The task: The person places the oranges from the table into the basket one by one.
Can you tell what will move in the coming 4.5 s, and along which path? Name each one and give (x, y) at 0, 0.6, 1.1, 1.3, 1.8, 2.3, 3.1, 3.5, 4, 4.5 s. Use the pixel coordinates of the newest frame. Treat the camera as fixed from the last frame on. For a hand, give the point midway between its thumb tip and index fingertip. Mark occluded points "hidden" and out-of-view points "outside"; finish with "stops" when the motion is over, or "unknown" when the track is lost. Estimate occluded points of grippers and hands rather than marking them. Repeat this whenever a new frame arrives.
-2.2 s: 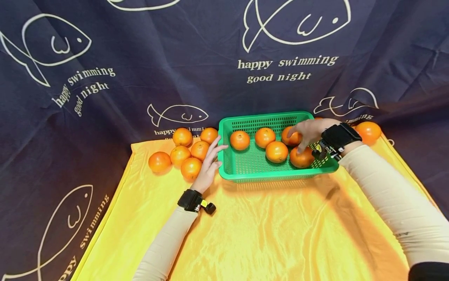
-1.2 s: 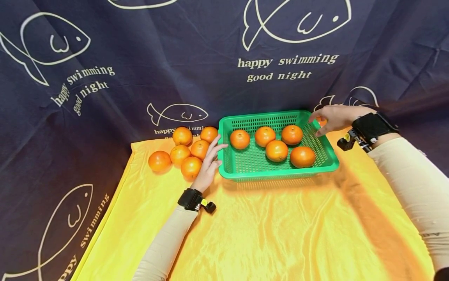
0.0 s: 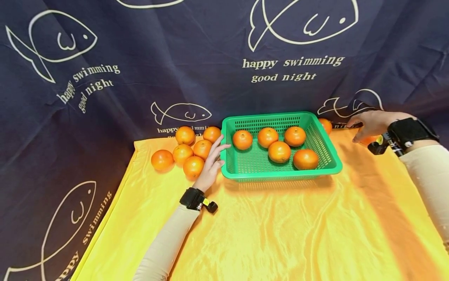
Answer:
orange: (371, 136) (371, 136) (368, 133) (367, 133) (366, 134) (366, 133) (370, 129) (374, 124) (363, 121) (348, 116)
right hand: (352, 134) (358, 132) (364, 130) (364, 131) (361, 133) (365, 133) (368, 130) (371, 123) (359, 118) (343, 115)

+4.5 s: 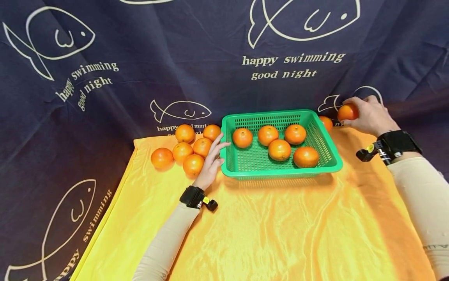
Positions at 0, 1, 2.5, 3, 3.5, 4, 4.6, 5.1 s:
orange: (349, 113) (314, 113) (257, 129) (255, 135) (255, 141) (254, 145) (256, 148) (256, 149)
right hand: (344, 112) (308, 113) (250, 132) (248, 138) (247, 144) (249, 148) (250, 152) (250, 153)

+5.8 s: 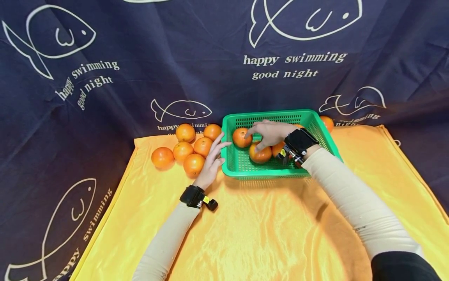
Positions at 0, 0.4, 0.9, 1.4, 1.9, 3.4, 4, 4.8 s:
right hand: (249, 146) (251, 138) (269, 129) (291, 123) (310, 116) (322, 127) (318, 126) (318, 125)

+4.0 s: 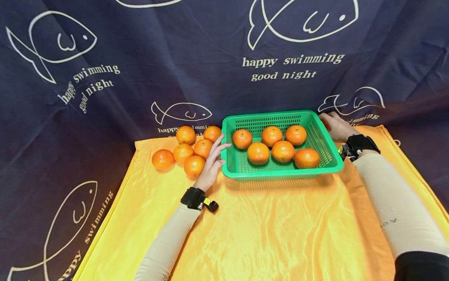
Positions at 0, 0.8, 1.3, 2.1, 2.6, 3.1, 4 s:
orange: (326, 125) (325, 124) (329, 124) (340, 120) (337, 119) (333, 115) (304, 120)
right hand: (317, 126) (318, 125) (324, 127) (336, 122) (333, 122) (329, 116) (300, 122)

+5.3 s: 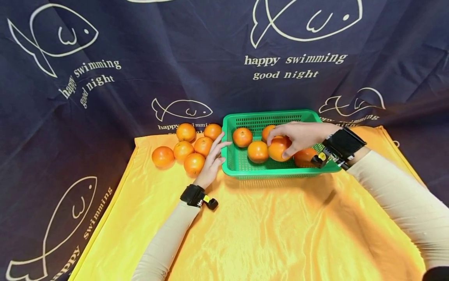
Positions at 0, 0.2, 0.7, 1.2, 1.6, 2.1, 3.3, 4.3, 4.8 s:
orange: (281, 148) (279, 151) (276, 154) (278, 158) stops
right hand: (276, 153) (274, 156) (271, 159) (271, 162) (270, 165) (271, 164) (270, 152) (298, 132) (316, 127)

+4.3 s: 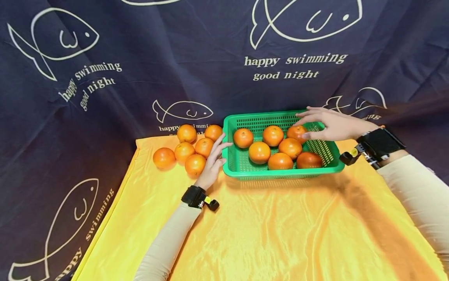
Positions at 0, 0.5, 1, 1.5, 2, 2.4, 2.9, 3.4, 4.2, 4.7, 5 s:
left hand: (227, 152) (226, 153) (226, 153) (226, 153) (227, 152) (227, 153) (227, 152) (226, 152) (227, 151) (216, 138) (206, 138)
right hand: (299, 133) (317, 127) (318, 128) (321, 128) (324, 133) (323, 136) (322, 139) (324, 136) stops

